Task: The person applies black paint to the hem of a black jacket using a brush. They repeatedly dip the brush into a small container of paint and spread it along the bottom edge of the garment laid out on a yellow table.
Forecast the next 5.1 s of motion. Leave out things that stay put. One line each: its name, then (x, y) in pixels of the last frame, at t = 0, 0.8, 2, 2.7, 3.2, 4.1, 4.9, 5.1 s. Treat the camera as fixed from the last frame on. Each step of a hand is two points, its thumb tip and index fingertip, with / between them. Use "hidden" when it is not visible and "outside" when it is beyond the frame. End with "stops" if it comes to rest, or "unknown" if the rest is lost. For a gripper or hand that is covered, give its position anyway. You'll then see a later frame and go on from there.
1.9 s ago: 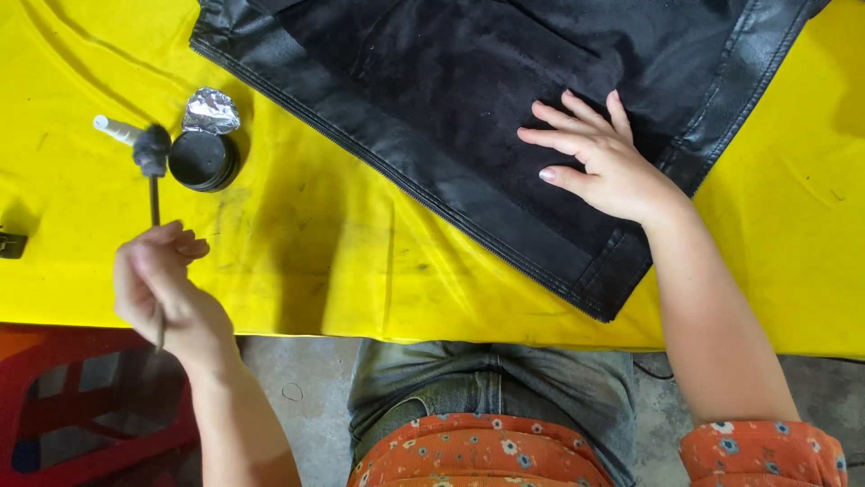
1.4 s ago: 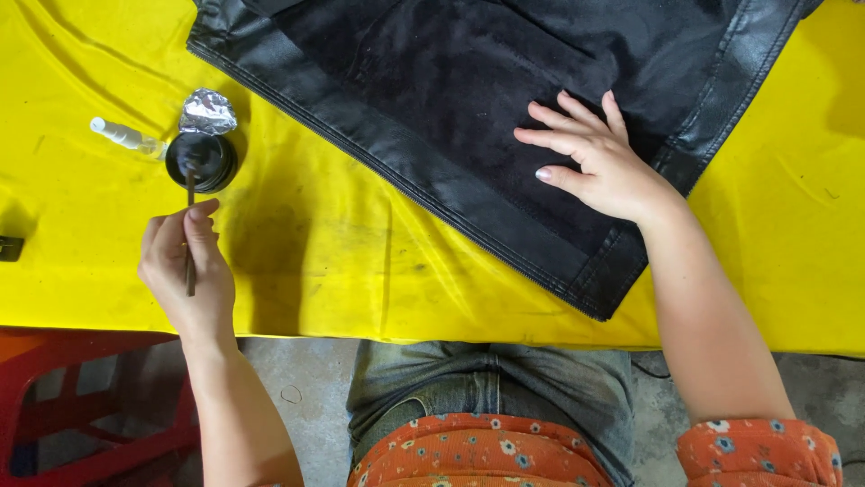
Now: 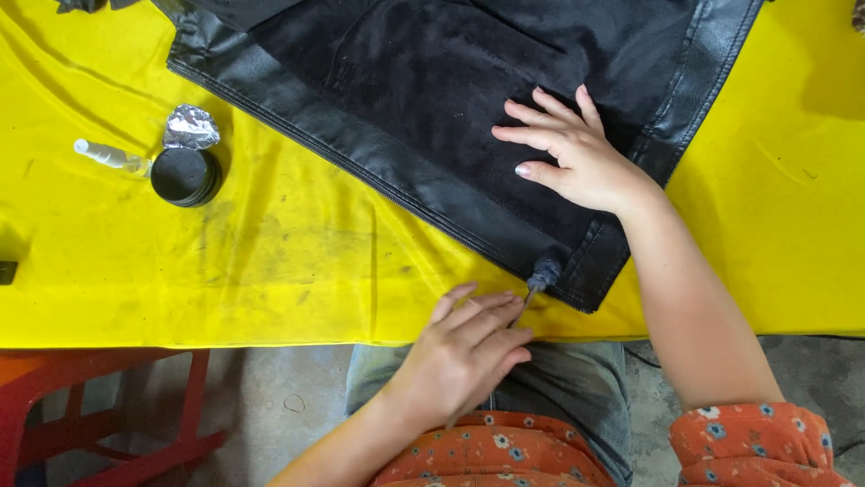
wooden stick brush with dark cloth tip: (518, 313) (467, 270) (492, 304) (418, 268) (456, 264) (447, 269) (488, 316) (460, 287)
left hand: (522, 347)/(521, 328) (493, 298)/(495, 292) (501, 325)/(503, 322) (441, 292)/(443, 283) (479, 292)/(480, 276) (465, 291)/(472, 280) (502, 346)/(502, 336) (478, 325)/(478, 307)

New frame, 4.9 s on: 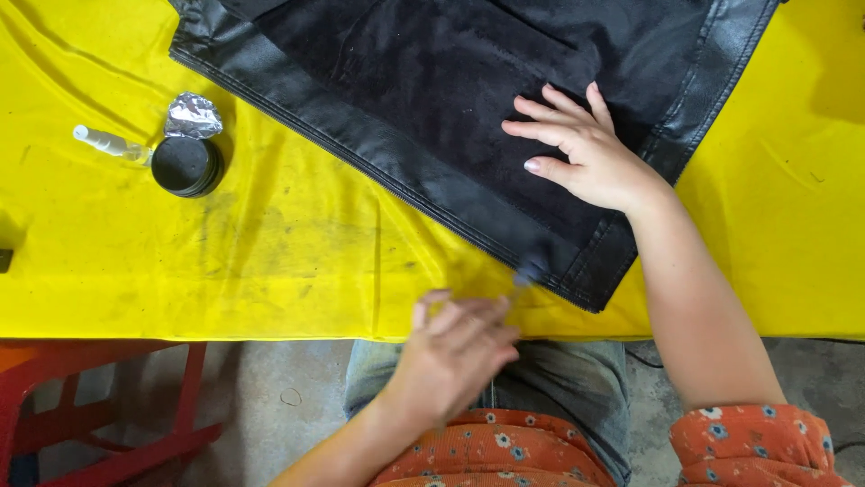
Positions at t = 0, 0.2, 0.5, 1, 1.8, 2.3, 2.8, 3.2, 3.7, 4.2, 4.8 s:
wooden stick brush with dark cloth tip: (496, 314) (468, 284) (535, 324) (534, 305) (412, 246) (402, 263) (400, 258) (472, 275) (487, 299) (415, 272) (368, 197)
left hand: (510, 344)/(510, 334) (486, 323)/(486, 304) (549, 358)/(543, 338) (551, 336)/(544, 316) (438, 266)/(439, 254) (425, 280)/(424, 273) (425, 273)/(425, 262) (495, 298)/(498, 288) (461, 295)/(484, 306) (365, 258)/(406, 262) (317, 217)/(351, 203)

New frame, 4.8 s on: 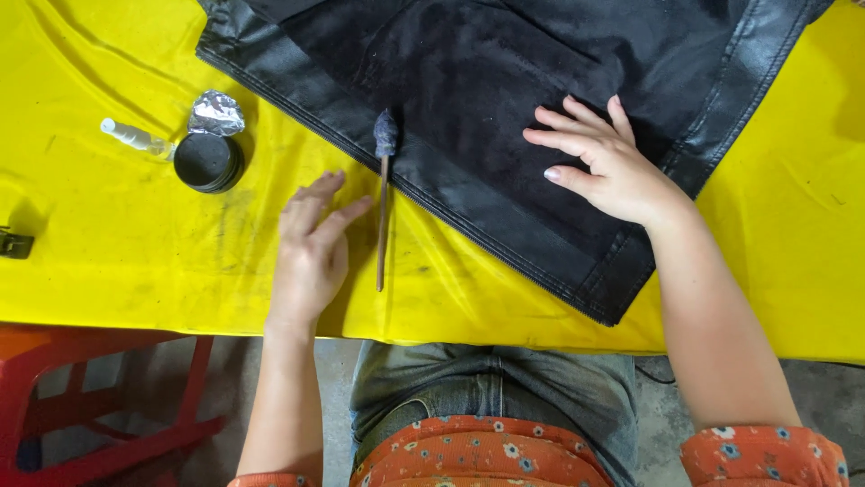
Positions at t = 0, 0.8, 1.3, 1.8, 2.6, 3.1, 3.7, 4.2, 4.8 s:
small clear spray bottle with white nozzle: (136, 138) (136, 138) (136, 138) (136, 138) (177, 185) (317, 245) hidden hidden (407, 201)

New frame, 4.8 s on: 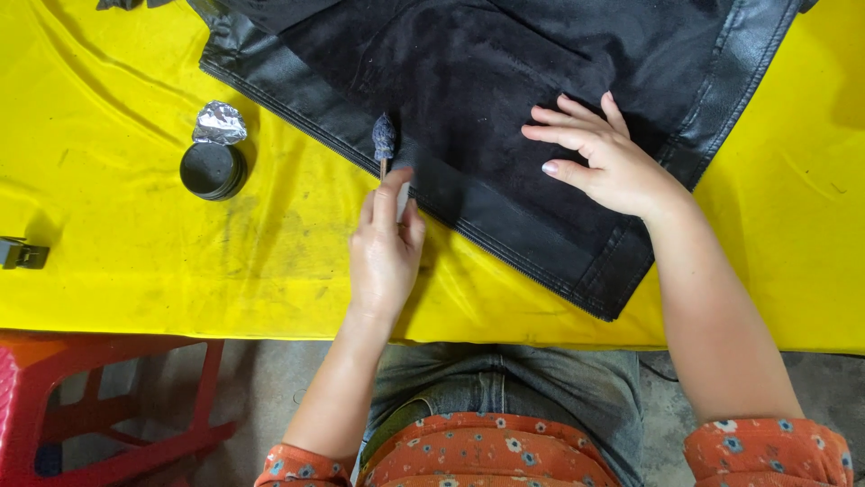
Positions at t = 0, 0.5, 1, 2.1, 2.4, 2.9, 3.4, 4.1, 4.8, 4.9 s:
wooden stick brush with dark cloth tip: (383, 168) (383, 168) (383, 168) (392, 202) (383, 202) (383, 202) (391, 203) (395, 228) (430, 257) (420, 255)
small clear spray bottle with white nozzle: (403, 202) (386, 194) (403, 194) (192, 186) (101, 186) stops
left hand: (410, 208)/(410, 171) (395, 199)/(394, 160) (405, 203)/(413, 173) (215, 197)/(144, 160) (120, 195)/(44, 173) (197, 214)/(142, 194) (385, 247)/(402, 238) (379, 292)/(401, 260) (433, 298)/(443, 288) (423, 293)/(433, 279)

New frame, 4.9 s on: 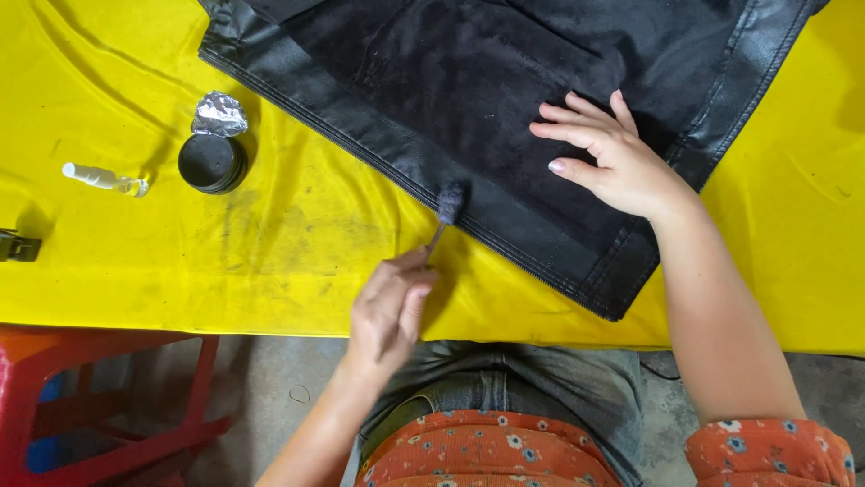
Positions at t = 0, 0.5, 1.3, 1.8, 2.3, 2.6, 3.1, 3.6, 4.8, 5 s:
wooden stick brush with dark cloth tip: (426, 254) (448, 261) (501, 293) (512, 301) (499, 275) (413, 230) (423, 257) (436, 266) (518, 288) (455, 249)
left hand: (430, 293)/(439, 278) (458, 307)/(458, 298) (499, 330)/(500, 325) (506, 336)/(511, 330) (494, 306)/(494, 302) (423, 254)/(434, 257) (431, 284)/(439, 289) (439, 300)/(445, 303) (519, 314)/(517, 312) (462, 272)/(467, 277)

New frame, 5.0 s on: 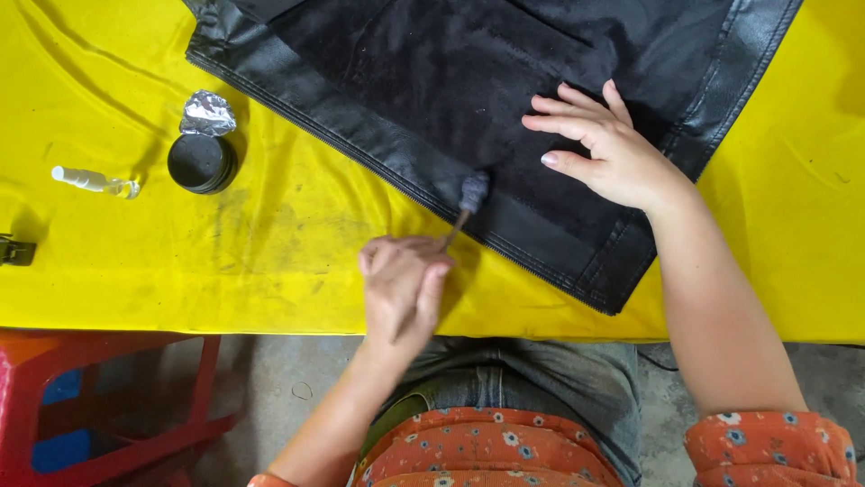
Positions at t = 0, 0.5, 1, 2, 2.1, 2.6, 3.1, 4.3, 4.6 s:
wooden stick brush with dark cloth tip: (445, 245) (511, 278) (474, 290) (492, 279) (469, 266) (468, 256) (486, 274) (343, 219) (338, 224)
left hand: (450, 268)/(457, 273) (517, 311)/(513, 310) (477, 327)/(478, 330) (493, 300)/(491, 297) (472, 284)/(476, 287) (468, 262)/(473, 271) (486, 286)/(492, 295) (299, 224)/(332, 237) (297, 224)/(331, 238)
right hand: (547, 157)/(522, 124) (546, 158)/(522, 125) (545, 157)/(521, 124) (547, 158)/(523, 125) (543, 157)/(523, 126) (525, 162)/(537, 155) (529, 156)/(541, 150) (534, 359)/(538, 369) (632, 380)/(647, 400)

